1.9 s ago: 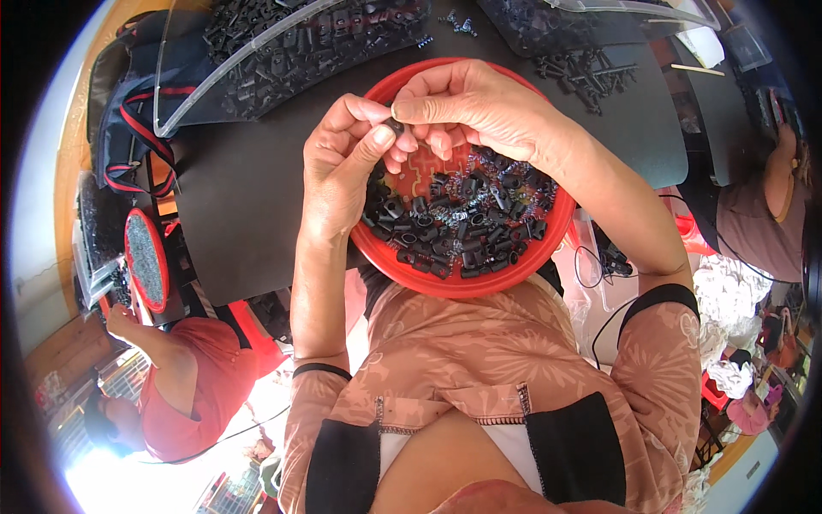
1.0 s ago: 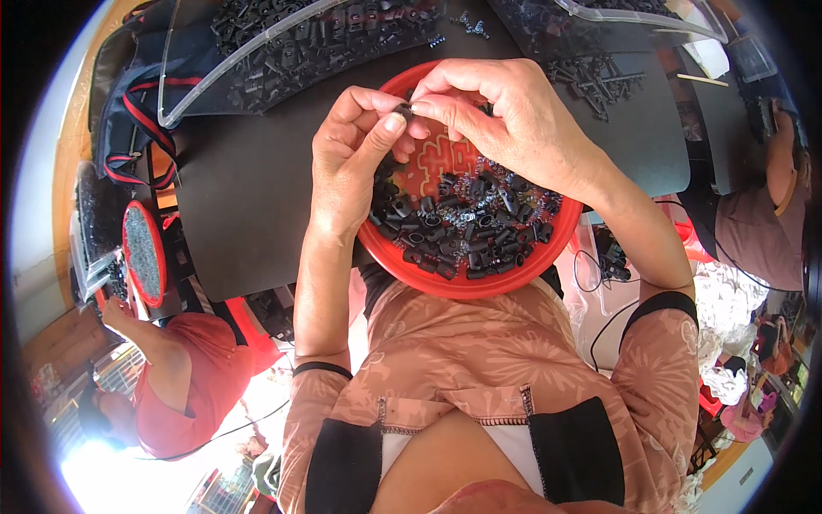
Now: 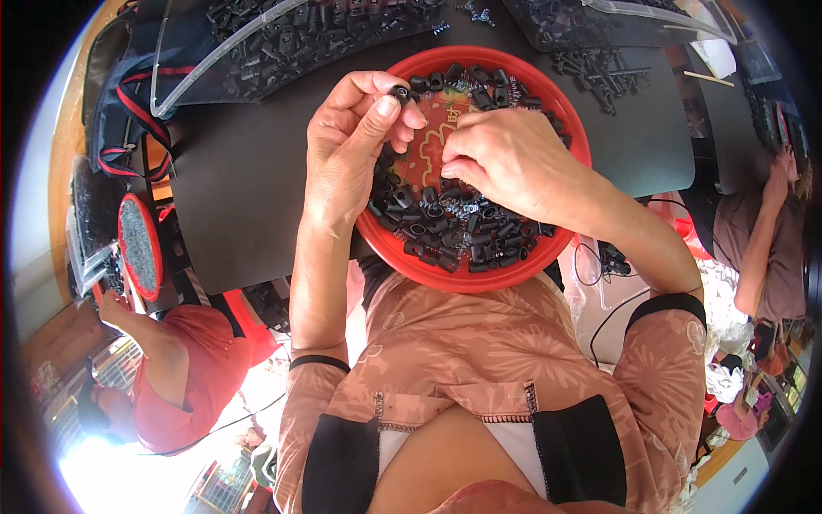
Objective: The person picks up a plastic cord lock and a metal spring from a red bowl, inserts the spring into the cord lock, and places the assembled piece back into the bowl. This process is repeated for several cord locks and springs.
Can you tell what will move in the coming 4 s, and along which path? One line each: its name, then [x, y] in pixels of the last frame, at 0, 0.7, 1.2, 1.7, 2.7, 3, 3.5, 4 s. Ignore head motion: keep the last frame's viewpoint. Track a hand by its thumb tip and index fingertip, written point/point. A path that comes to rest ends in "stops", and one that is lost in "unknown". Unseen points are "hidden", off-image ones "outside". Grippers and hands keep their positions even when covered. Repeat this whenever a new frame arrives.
black plastic cord lock body: [399, 95] [401, 96] [411, 103] [415, 105] [421, 119] [410, 114] hidden hidden
small black cord lock plunger: hidden [453, 167] [439, 99] [429, 101] [434, 118] hidden hidden hidden
small metal spring: [402, 94] [408, 94] [419, 103] hidden hidden hidden hidden hidden
left hand: [390, 98]/[399, 87] [396, 99]/[404, 87] [410, 106]/[410, 100] [413, 106]/[413, 101] [418, 121]/[415, 111] [413, 120]/[409, 112] [401, 98]/[401, 86] [402, 99]/[405, 98]
right hand: [454, 170]/[471, 162] [460, 175]/[456, 156] [455, 99]/[435, 81] [446, 104]/[433, 68] [442, 119]/[439, 124] [422, 120]/[431, 128] unknown

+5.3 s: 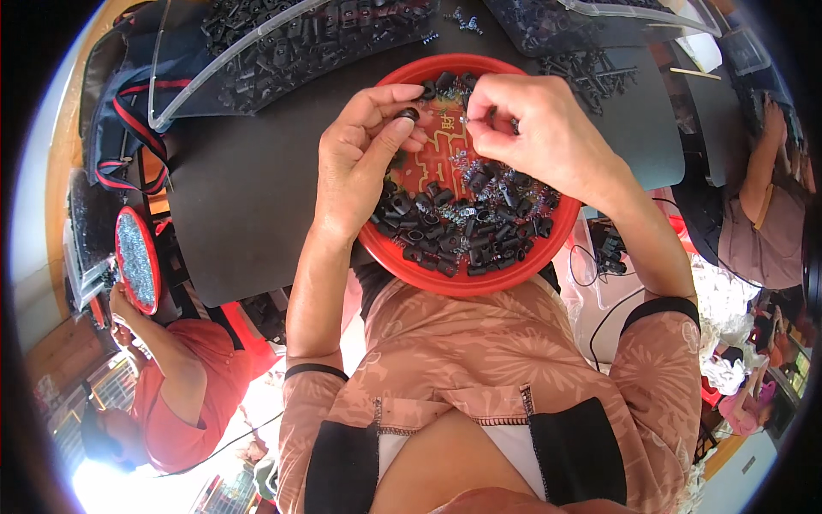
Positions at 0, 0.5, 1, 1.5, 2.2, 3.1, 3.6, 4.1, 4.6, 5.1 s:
black plastic cord lock body: [407, 116] [416, 122] [416, 119] [396, 119] [369, 99] [390, 110] [400, 115] [401, 114] [401, 117] [394, 121]
small metal spring: [465, 121] [425, 122] hidden hidden [371, 96] [394, 109] [405, 116] hidden hidden hidden
left hand: [408, 116]/[416, 99] [412, 122]/[399, 95] [410, 120]/[413, 114] [394, 120]/[406, 114] [355, 103]/[368, 92] unknown
right hand: [483, 132]/[489, 123] [441, 122]/[431, 111] [437, 114]/[417, 82] [409, 120]/[404, 92] [445, 170]/[437, 166] [437, 167]/[437, 156] [430, 97]/[411, 78] [429, 105]/[413, 68] [430, 117]/[424, 107] [411, 124]/[419, 133]

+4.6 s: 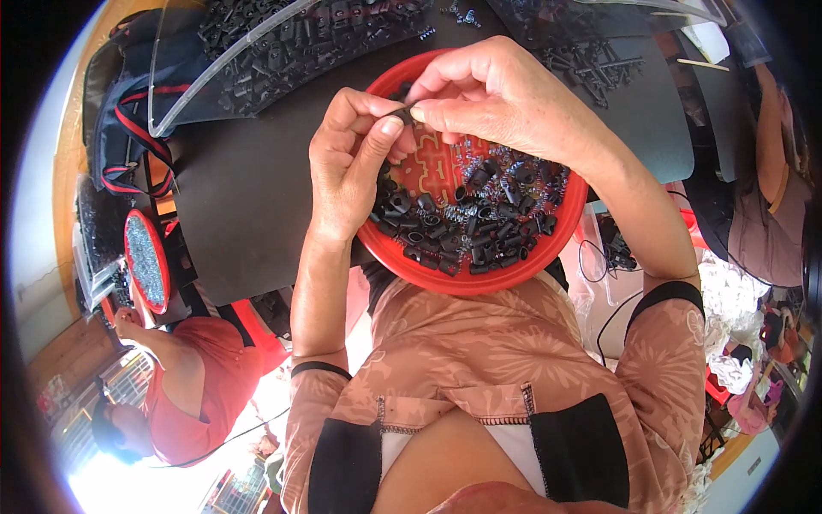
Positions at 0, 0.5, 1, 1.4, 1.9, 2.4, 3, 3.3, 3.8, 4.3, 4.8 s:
black plastic cord lock body: hidden hidden hidden hidden hidden [429, 88] [405, 115] [410, 123] [408, 121] [416, 120] [415, 127]
left hand: [395, 117]/[396, 111] [389, 122]/[386, 118] [383, 121]/[389, 111] [377, 101]/[387, 102] [386, 105]/[391, 108] [410, 113]/[417, 93] [395, 108]/[409, 96] [403, 113]/[416, 107] [412, 124]/[414, 108] [417, 128]/[418, 107] [418, 133]/[406, 103]
right hand: [427, 115]/[422, 105] [408, 123]/[416, 132] [402, 122]/[413, 131] outside [467, 106]/[499, 91] [444, 103]/[464, 94] [466, 124]/[468, 119] [478, 138]/[480, 132] [457, 142]/[467, 132] [444, 115]/[433, 108] [431, 110]/[415, 84]

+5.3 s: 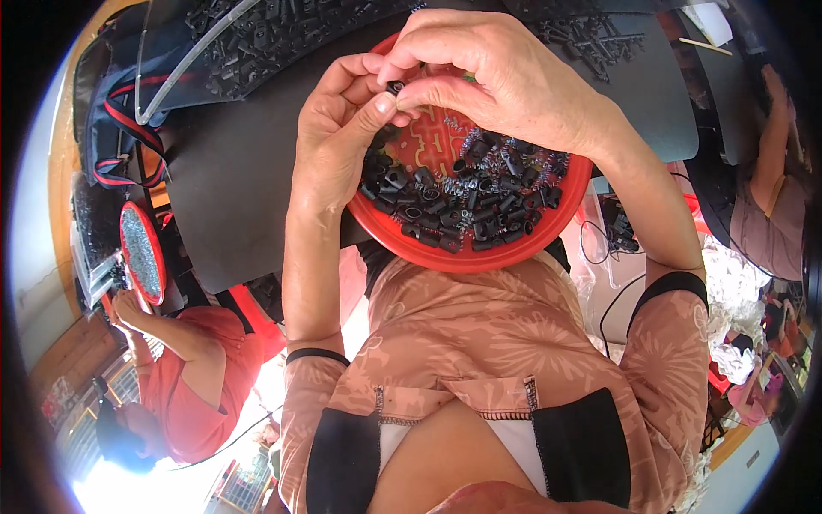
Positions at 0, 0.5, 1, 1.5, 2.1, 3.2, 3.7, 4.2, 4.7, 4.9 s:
black plastic cord lock body: [394, 87] [352, 66] [354, 68] [371, 91] [376, 76] [395, 91] [400, 94] [417, 112] hidden hidden
small black cord lock plunger: hidden hidden hidden [397, 65] hidden [409, 86] [407, 93] hidden hidden hidden
small metal spring: [396, 86] [354, 62] [358, 64] [375, 92] hidden hidden hidden hidden hidden hidden
left hand: [396, 97]/[386, 62] [337, 76]/[350, 53] [342, 76]/[357, 59] [345, 77]/[373, 78] [369, 79]/[386, 80] [397, 97]/[391, 90] [400, 103]/[395, 95] [415, 118]/[411, 107] [378, 78]/[387, 70] [368, 80]/[374, 72]
right hand: [405, 90]/[401, 72] [410, 179]/[399, 159] [434, 128]/[433, 117] [403, 87]/[413, 70] [407, 83]/[383, 70] [426, 89]/[424, 85] [419, 97]/[425, 102] [431, 117]/[440, 121] unknown

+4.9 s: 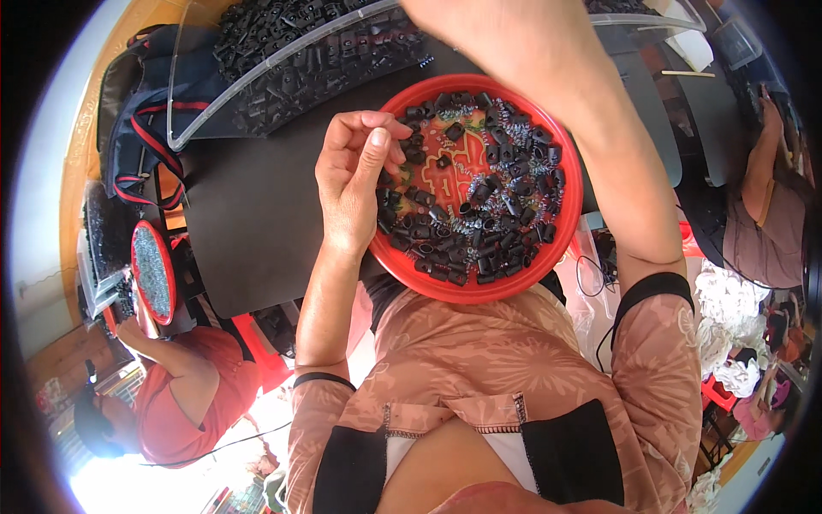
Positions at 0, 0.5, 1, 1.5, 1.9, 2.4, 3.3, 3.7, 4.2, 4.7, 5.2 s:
black plastic cord lock body: [455, 131] [454, 131] [409, 127] [398, 130] [407, 132] [410, 141] [382, 131] [389, 140] [403, 97] [399, 102] [401, 105]
small black cord lock plunger: hidden hidden hidden hidden hidden hidden hidden hidden [417, 72] [414, 96] [414, 99]
small metal spring: hidden hidden hidden hidden [417, 123] [407, 126] [386, 132] [395, 140] [409, 100] hidden hidden
left hand: [380, 129]/[385, 122] [410, 138]/[406, 127] [406, 134]/[405, 119] [398, 134]/[402, 117] [402, 140]/[403, 124] [411, 150]/[406, 137] [378, 136]/[383, 128] [387, 145]/[389, 134] [399, 102]/[401, 97] stops
right hand: outside [469, 135]/[466, 123] [437, 134]/[428, 123] [455, 135]/[455, 129] [433, 128]/[432, 117] [431, 139]/[420, 119] [445, 166]/[444, 152] [441, 165]/[441, 145] [437, 69]/[412, 67] [427, 101]/[405, 63] [427, 101]/[406, 65]

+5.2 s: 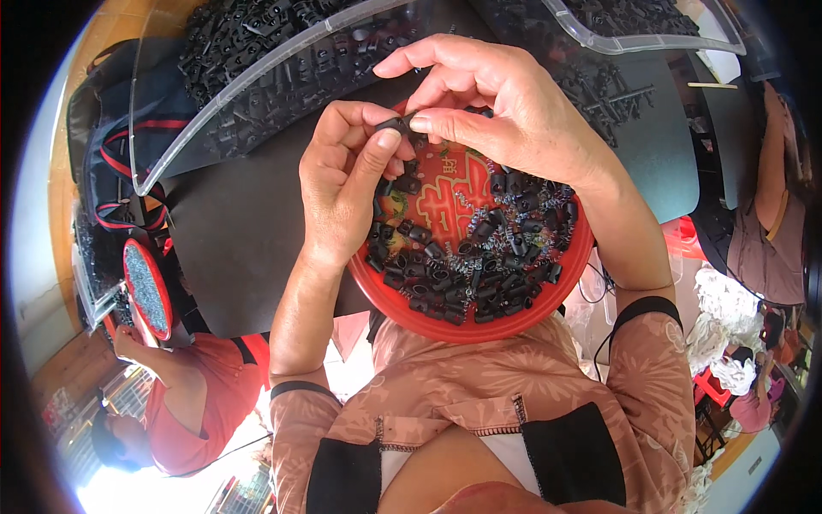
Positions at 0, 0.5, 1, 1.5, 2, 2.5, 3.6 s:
black plastic cord lock body: [390, 127] [394, 136] [395, 142] [390, 144] hidden hidden hidden
small black cord lock plunger: [406, 122] [410, 134] [406, 140] hidden hidden hidden hidden
left hand: [389, 130]/[387, 121] [395, 141]/[392, 133] [395, 149]/[392, 146] [383, 151]/[380, 142] [389, 166]/[382, 154] [319, 115]/[358, 109] [386, 115]/[383, 107]
right hand: [423, 123]/[395, 79] [427, 133]/[417, 135] [422, 144]/[426, 152] [405, 150]/[411, 158] [406, 174]/[421, 169] [452, 19]/[454, 13] [437, 192]/[444, 169]

